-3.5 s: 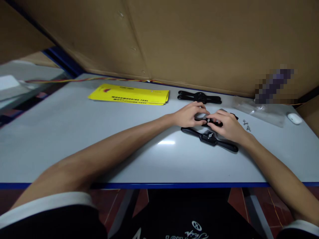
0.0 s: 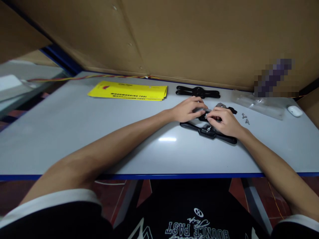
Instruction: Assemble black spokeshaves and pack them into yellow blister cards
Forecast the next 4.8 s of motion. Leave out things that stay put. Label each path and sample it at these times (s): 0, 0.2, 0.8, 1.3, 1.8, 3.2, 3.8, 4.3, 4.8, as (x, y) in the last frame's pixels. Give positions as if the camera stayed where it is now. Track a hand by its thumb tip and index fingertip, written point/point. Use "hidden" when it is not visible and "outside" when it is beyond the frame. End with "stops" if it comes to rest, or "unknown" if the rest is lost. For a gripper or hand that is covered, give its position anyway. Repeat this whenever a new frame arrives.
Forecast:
left hand: (204, 112)/(207, 111) (204, 111)/(207, 112) (204, 112)/(207, 112) (203, 112)/(207, 112) (204, 114)/(207, 112) (203, 119)/(209, 112) stops
right hand: (208, 118)/(206, 121) (210, 118)/(203, 118) (213, 116)/(209, 120) (214, 117)/(205, 118) (213, 118)/(206, 122) (212, 120)/(209, 115) (211, 120)/(209, 116) stops

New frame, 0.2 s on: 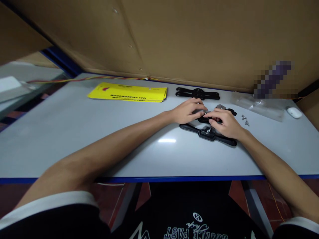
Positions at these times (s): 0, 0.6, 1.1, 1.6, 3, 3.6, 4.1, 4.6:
left hand: (204, 113)/(207, 113) (203, 114)/(207, 113) (203, 113)/(207, 113) (203, 115)/(207, 113) (203, 121)/(209, 113) stops
right hand: (210, 120)/(202, 120) (213, 118)/(208, 121) (213, 119)/(205, 120) (213, 120)/(206, 124) (211, 121)/(208, 117) (211, 121)/(208, 118) stops

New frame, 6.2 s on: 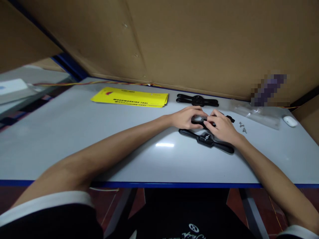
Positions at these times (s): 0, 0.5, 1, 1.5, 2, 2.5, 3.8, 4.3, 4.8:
black spokeshave: (205, 141) (205, 141) (205, 141) (205, 141) (205, 141) (205, 141) (205, 141) (206, 140) (191, 137)
black spokeshave: (205, 124) (205, 125) (206, 125) (205, 125) (205, 125) (205, 124) (202, 130) (203, 132) (195, 128)
small silver thumbscrew: (205, 122) (207, 123) (207, 123) (206, 123) (206, 122) (206, 122) (198, 128) stops
left hand: (203, 128)/(207, 120) (203, 128)/(206, 122) (203, 128)/(205, 122) (203, 128)/(205, 122) (203, 128)/(207, 121) (203, 126)/(208, 120) (193, 103)/(193, 104) (210, 147)/(212, 132) (201, 134)/(203, 123)
right hand: (205, 122)/(207, 126) (210, 125)/(202, 125) (211, 125)/(202, 124) (208, 125)/(206, 124) (205, 125)/(207, 123) (204, 122)/(208, 122) (231, 106)/(234, 109) (230, 107)/(234, 113) (229, 108)/(236, 115)

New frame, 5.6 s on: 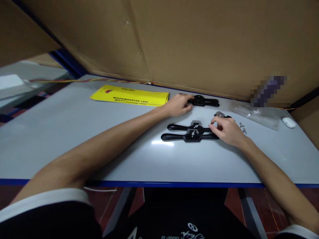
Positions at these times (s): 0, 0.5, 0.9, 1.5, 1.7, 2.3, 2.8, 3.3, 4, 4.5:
black spokeshave: (199, 102) (200, 113) (200, 120) (199, 123) (201, 123) (204, 120) stops
slotted steel blade: (219, 115) (219, 115) (219, 115) (218, 115) (219, 115) (207, 118) (205, 118) (212, 125) (207, 118) (205, 116)
left hand: (191, 106)/(193, 100) (193, 111)/(190, 107) (193, 118)/(188, 116) (193, 125)/(187, 124) (196, 122)/(190, 121) (200, 118)/(193, 117) (199, 119)/(192, 117) (199, 119)/(192, 117) (200, 120)/(193, 117) (199, 122)/(195, 117)
right hand: (210, 125)/(213, 128) (205, 137)/(211, 136) (217, 119)/(226, 123) (219, 119)/(221, 114) (220, 119)/(219, 113) (208, 119)/(204, 117) (209, 120)/(199, 118) (210, 125)/(207, 125) (207, 122)/(204, 119) (213, 115)/(205, 113)

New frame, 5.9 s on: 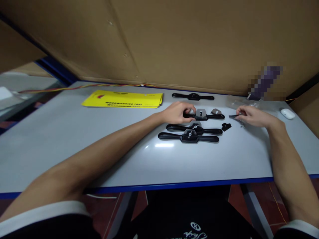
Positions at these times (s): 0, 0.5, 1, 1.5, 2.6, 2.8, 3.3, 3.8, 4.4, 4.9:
black cap plate: (234, 116) (222, 107) (203, 107) (203, 112) (201, 115) stops
small silver thumbscrew: hidden hidden hidden hidden hidden hidden hidden (241, 121) (226, 102) (200, 112)
left hand: (194, 119)/(192, 114) (196, 117)/(194, 112) (198, 115)/(197, 111) (196, 115)/(198, 110) (195, 113)/(198, 110) (194, 111)/(199, 111) (197, 115)/(197, 112) stops
right hand: (233, 117)/(238, 118) (224, 108)/(224, 110) (206, 108)/(206, 109) (205, 111)/(204, 112) (204, 117)/(200, 112) (203, 117)/(201, 112) (213, 109)/(210, 109) (236, 118)/(243, 118) (226, 104)/(223, 103) (202, 113)/(198, 113)

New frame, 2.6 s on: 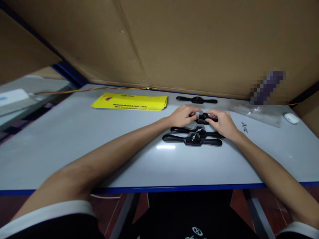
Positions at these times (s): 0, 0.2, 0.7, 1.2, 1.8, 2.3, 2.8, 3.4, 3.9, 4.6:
small silver thumbscrew: hidden hidden hidden (244, 125) (229, 106) (203, 115) (204, 116) stops
right hand: (207, 120)/(203, 116) (206, 120)/(204, 115) (216, 112)/(213, 112) (238, 122)/(246, 122) (229, 108)/(226, 107) (205, 116)/(202, 116) (206, 115)/(203, 116) (206, 119)/(202, 121) (206, 118)/(206, 120) (206, 122)/(205, 118)

